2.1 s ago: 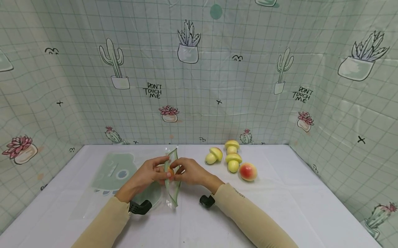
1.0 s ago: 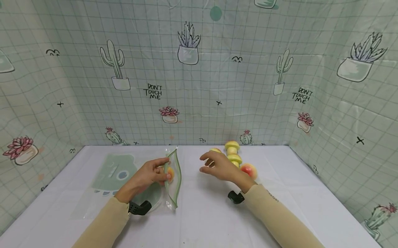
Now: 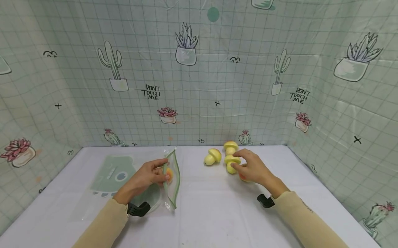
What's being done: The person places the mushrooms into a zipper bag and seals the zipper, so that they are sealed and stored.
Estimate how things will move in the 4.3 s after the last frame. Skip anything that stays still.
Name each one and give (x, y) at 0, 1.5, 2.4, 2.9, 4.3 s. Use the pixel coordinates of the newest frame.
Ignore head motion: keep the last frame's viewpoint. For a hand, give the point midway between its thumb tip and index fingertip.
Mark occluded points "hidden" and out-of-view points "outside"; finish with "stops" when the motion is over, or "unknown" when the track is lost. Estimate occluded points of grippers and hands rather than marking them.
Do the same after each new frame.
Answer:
yellow toy mushroom with red-tipped cap: (243, 177) (247, 171) (245, 169) (239, 170) (204, 175)
right hand: (233, 160) (244, 169) (243, 166) (236, 168) (202, 174)

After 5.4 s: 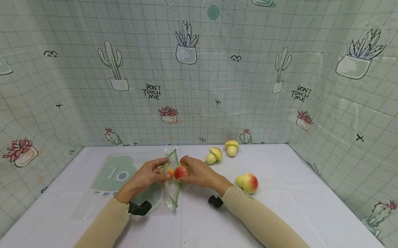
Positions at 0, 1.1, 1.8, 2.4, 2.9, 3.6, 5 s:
yellow toy mushroom with red-tipped cap: (169, 173) (169, 173) (141, 168) (137, 170) (134, 172) (130, 173) (129, 174)
yellow toy mushroom with red-tipped cap: (182, 172) (182, 174) (176, 174) (175, 174) (172, 174) stops
right hand: (182, 171) (185, 171) (179, 173) (180, 175) (178, 174) (177, 172) (200, 168)

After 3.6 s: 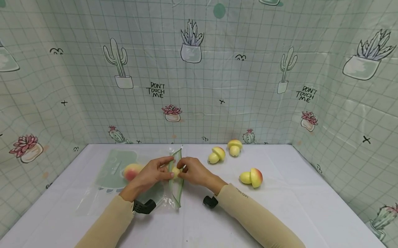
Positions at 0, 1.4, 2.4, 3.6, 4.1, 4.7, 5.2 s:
yellow toy mushroom with red-tipped cap: (252, 178) (252, 178) (252, 178) (253, 178) (250, 179) (240, 177) (234, 177)
right hand: (180, 171) (203, 167) (233, 166) (248, 176) (246, 177) (236, 176) (230, 175)

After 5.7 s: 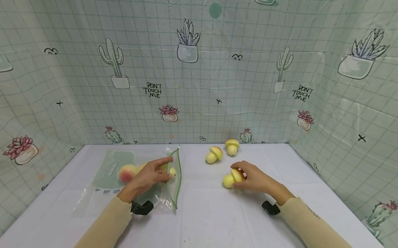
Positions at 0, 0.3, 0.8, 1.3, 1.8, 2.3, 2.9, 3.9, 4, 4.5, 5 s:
yellow toy mushroom with red-tipped cap: (234, 178) (234, 179) (235, 179) (232, 178) (218, 176) (205, 176) (193, 175) (181, 177) (181, 177) (178, 177) (175, 180)
right hand: (232, 176) (235, 177) (235, 177) (231, 176) (218, 175) (206, 174) (194, 173) (182, 175) (182, 175) (179, 176) (176, 179)

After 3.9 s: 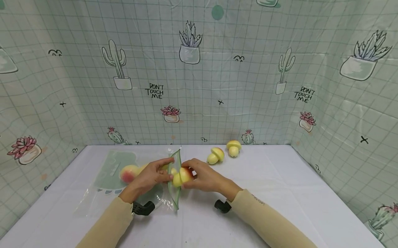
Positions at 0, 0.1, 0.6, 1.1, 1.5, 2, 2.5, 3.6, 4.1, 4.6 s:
yellow toy mushroom with red-tipped cap: (183, 178) (182, 178) (180, 178) (177, 180) (175, 182) (173, 182) (171, 183) (169, 184) stops
right hand: (184, 175) (183, 176) (181, 177) (178, 180) (179, 179) (178, 181) (179, 181) (176, 181) stops

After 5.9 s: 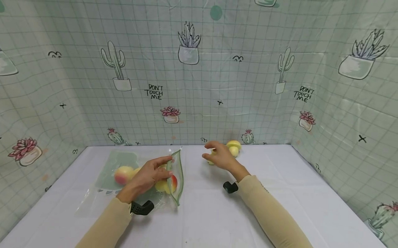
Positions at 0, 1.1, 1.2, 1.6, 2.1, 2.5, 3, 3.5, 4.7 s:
yellow toy mushroom: (213, 156) (215, 156) (215, 156) (215, 156) (214, 156) (213, 156) (210, 156) (205, 157) (189, 167)
right hand: (205, 150) (214, 151) (214, 152) (215, 152) (215, 153) (214, 153) (210, 153) (206, 153) (189, 165)

